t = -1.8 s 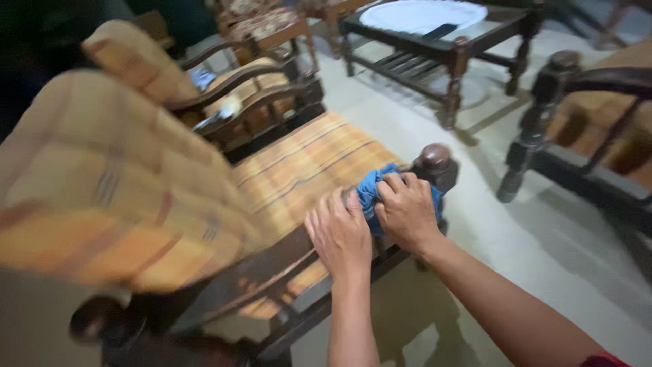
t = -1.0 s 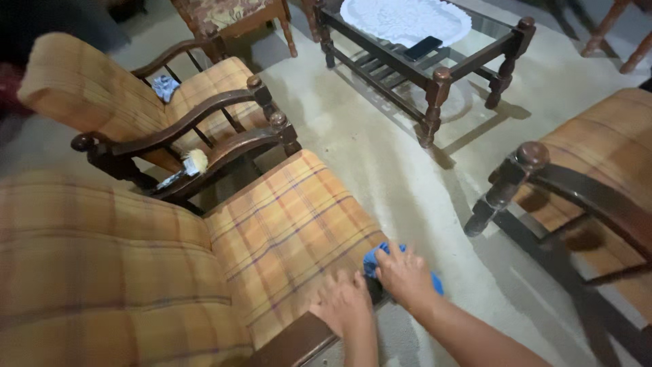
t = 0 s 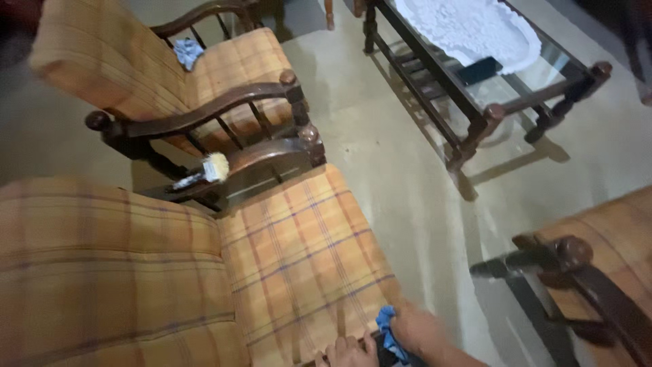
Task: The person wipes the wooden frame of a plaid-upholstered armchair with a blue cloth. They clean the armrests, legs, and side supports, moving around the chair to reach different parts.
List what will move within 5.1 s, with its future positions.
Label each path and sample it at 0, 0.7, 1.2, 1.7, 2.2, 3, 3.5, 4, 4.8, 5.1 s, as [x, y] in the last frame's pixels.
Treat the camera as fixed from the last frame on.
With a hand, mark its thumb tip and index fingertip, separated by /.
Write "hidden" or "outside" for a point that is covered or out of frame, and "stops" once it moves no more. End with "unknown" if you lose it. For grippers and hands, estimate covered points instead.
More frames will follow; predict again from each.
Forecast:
bright blue cloth: [389, 330] [386, 262] [339, 173] [322, 181] [319, 191] [299, 205] [275, 232] [286, 236] [234, 251] [190, 235]
paintbrush with pale bristles: [207, 171] [207, 171] [207, 171] [207, 171] [207, 171] [207, 171] [207, 171] [211, 265] [192, 257] [182, 234]
left hand: [366, 336]/[352, 342] [370, 257]/[369, 259] [336, 211]/[345, 212] [333, 213]/[344, 213] [331, 222]/[343, 224] [324, 242]/[335, 233] [258, 230]/[232, 235] [230, 245]/[207, 265] [216, 263]/[180, 272] [194, 242]/[175, 248]
right hand: [398, 318]/[401, 314] [364, 241]/[365, 243] [336, 166]/[338, 156] [325, 179]/[324, 178] [328, 202]/[320, 196] [303, 207]/[301, 196] [289, 247]/[271, 227] [294, 247]/[277, 229] [245, 266]/[226, 252] [207, 253]/[184, 240]

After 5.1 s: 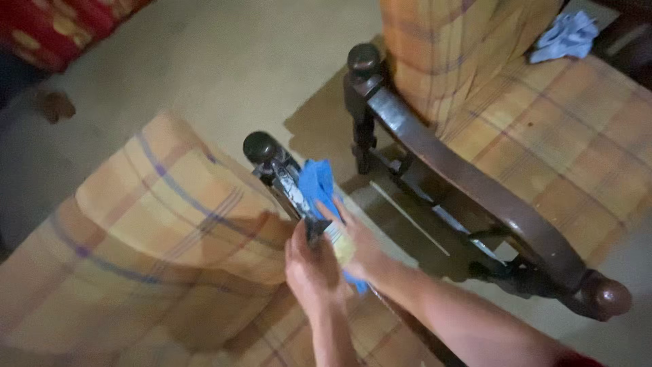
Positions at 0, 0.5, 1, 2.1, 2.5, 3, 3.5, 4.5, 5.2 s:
bright blue cloth: [324, 204] [427, 332] [493, 315] [416, 324] [334, 207] [337, 215] [321, 204] [356, 209] [374, 212]
paintbrush with pale bristles: [320, 224] [423, 236] [413, 216] [437, 144] stops
left hand: [322, 233]/[304, 220] [413, 238]/[396, 223] [400, 218]/[383, 219] [318, 329]/[331, 313] [373, 294]/[388, 280] [382, 281]/[386, 281] [374, 284]/[381, 287] [400, 265]/[399, 265] [398, 274]/[393, 268]
right hand: [322, 235]/[316, 203] [442, 339]/[429, 318] [507, 329]/[512, 303] [418, 354]/[420, 335] [336, 240]/[338, 227] [342, 228]/[337, 210] [332, 222]/[319, 211] [374, 229]/[363, 219] [397, 220]/[382, 222]

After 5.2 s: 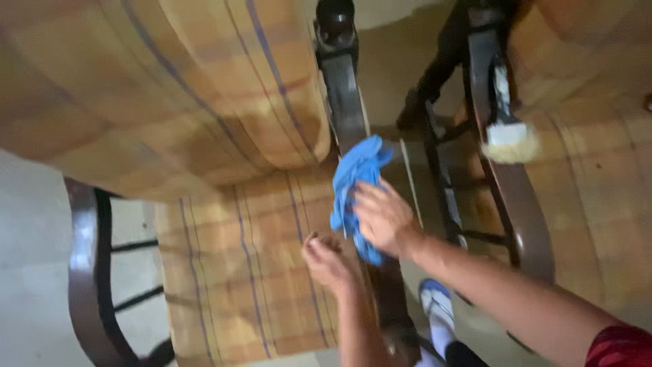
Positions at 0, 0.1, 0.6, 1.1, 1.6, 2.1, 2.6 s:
bright blue cloth: [357, 192] [364, 224] [355, 244] [351, 260] [365, 281] [363, 299] [382, 308]
left hand: [316, 241]/[319, 234] [308, 257]/[317, 251] [329, 299]/[341, 282] [316, 292]/[320, 287] [328, 343]/[341, 308] [332, 359]/[343, 322] [400, 335]/[396, 330]
right hand: [361, 217]/[352, 204] [370, 258]/[365, 250] [360, 294]/[357, 291] [377, 291]/[367, 287] [377, 331]/[371, 322] [367, 341]/[366, 337] [403, 329]/[393, 317]

